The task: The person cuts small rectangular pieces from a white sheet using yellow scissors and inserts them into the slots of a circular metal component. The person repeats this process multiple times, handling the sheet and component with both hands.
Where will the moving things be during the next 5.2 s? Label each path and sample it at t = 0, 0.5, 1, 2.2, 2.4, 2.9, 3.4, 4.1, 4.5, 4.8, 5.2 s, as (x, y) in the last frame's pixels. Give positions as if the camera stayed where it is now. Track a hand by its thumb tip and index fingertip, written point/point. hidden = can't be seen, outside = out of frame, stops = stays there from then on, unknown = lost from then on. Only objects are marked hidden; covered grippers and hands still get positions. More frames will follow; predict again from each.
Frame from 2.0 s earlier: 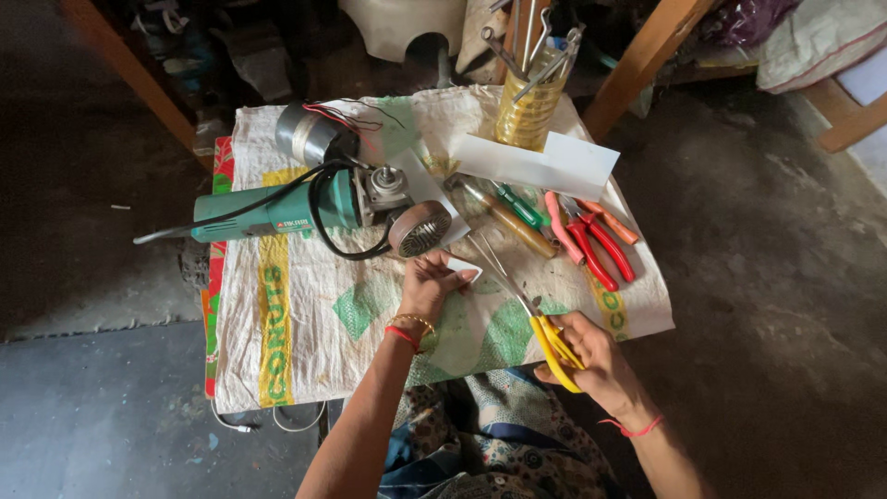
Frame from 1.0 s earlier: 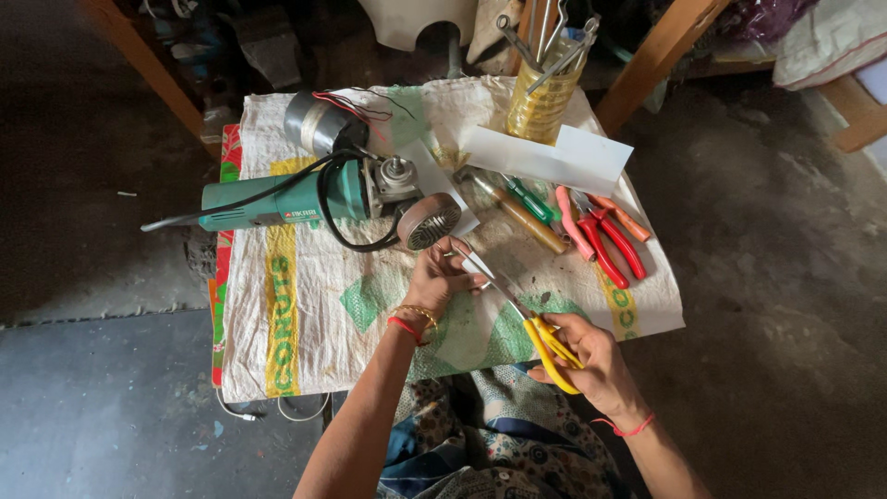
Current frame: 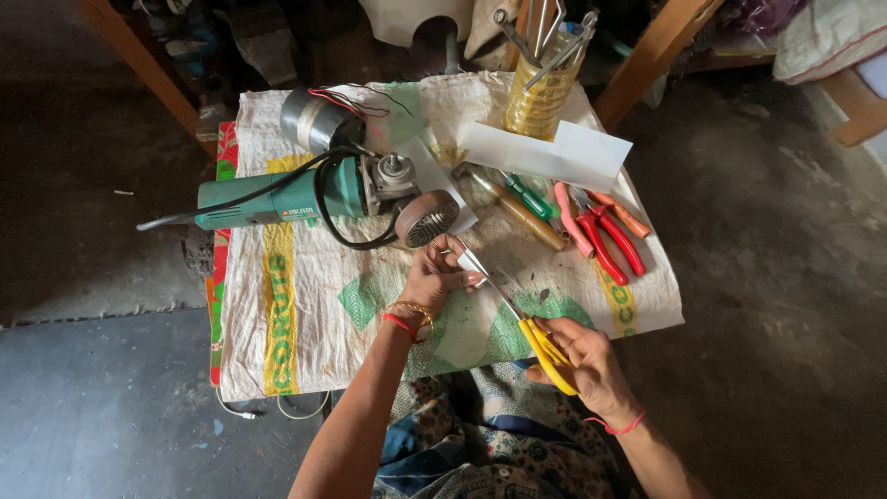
yellow-handled scissors: (517, 313) (519, 313) (519, 313) (515, 313) (514, 313) (514, 312) (512, 313) (506, 306) (507, 301) stops
right hand: (581, 379)/(534, 322) (557, 377)/(534, 330) (557, 368)/(535, 329) (534, 372)/(530, 331) (524, 379)/(526, 331) (536, 370)/(528, 332) (520, 377)/(525, 333) (524, 357)/(521, 327) (527, 351)/(523, 321) (507, 368)/(525, 319) (513, 362)/(521, 320)

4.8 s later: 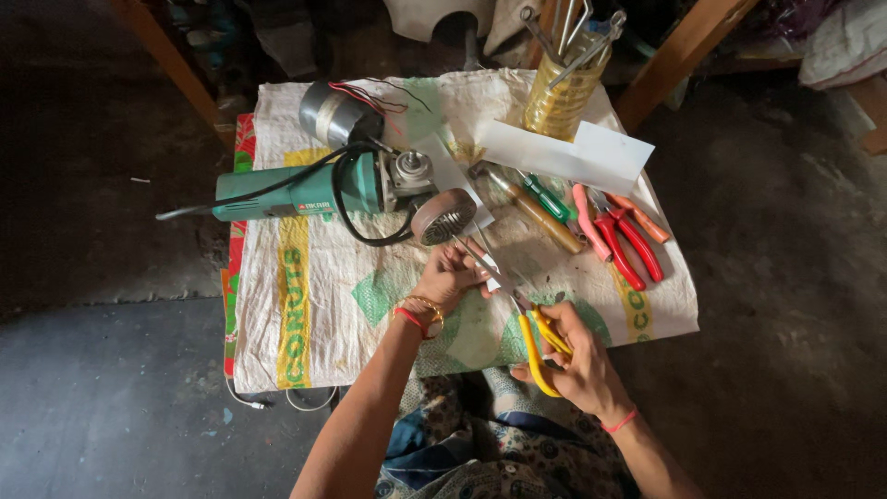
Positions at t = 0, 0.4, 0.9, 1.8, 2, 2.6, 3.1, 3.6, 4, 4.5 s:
right hand: (516, 371)/(536, 322) (523, 366)/(533, 323) (535, 358)/(534, 326) (552, 343)/(541, 316) (559, 347)/(541, 317) (548, 352)/(539, 315) (533, 360)/(540, 308) (545, 347)/(534, 315) (545, 345)/(536, 315) (524, 366)/(535, 309)

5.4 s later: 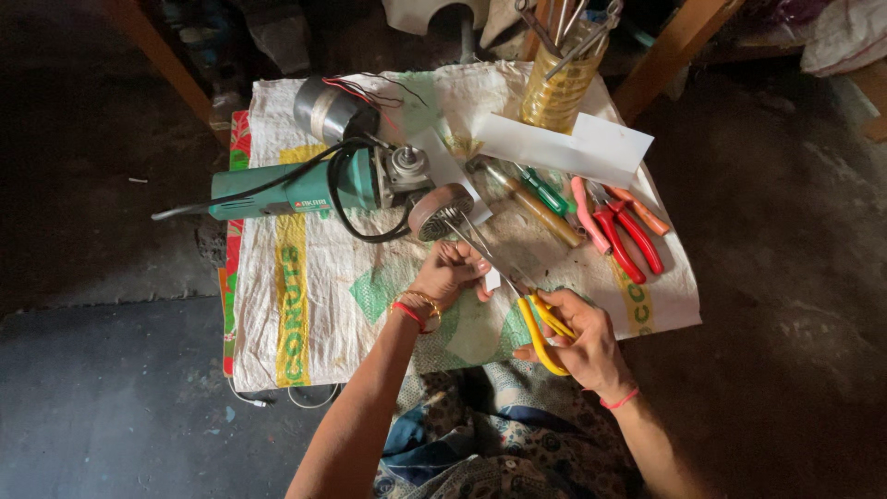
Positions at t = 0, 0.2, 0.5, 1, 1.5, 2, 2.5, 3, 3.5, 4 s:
yellow-handled scissors: (517, 286) (516, 287) (516, 285) (519, 280) (542, 229) (537, 234) stops
small white sheet piece: (492, 279) (491, 279) (491, 281) (495, 282) (491, 263) (490, 267) (483, 256) (478, 256) (478, 241) (484, 241)
long white rectangular strip: (449, 173) (449, 173) (449, 173) (449, 173) (449, 173) (449, 173) (449, 173) (449, 173) (452, 161) (531, 157)
left hand: (486, 267)/(485, 269) (486, 267)/(485, 270) (490, 269)/(489, 273) (497, 271)/(496, 274) (488, 275)/(493, 264) (486, 280)/(480, 275) (478, 268)/(476, 264) (476, 267)/(469, 262) (479, 249)/(475, 245) (485, 249)/(486, 244)
right hand: (534, 344)/(535, 306) (536, 340)/(532, 304) (532, 341)/(533, 304) (532, 328)/(535, 295) (548, 284)/(564, 232) (498, 238)/(493, 223) (462, 237)/(466, 229) (559, 194)/(579, 180) (482, 209)/(497, 203) (528, 235)/(533, 238)

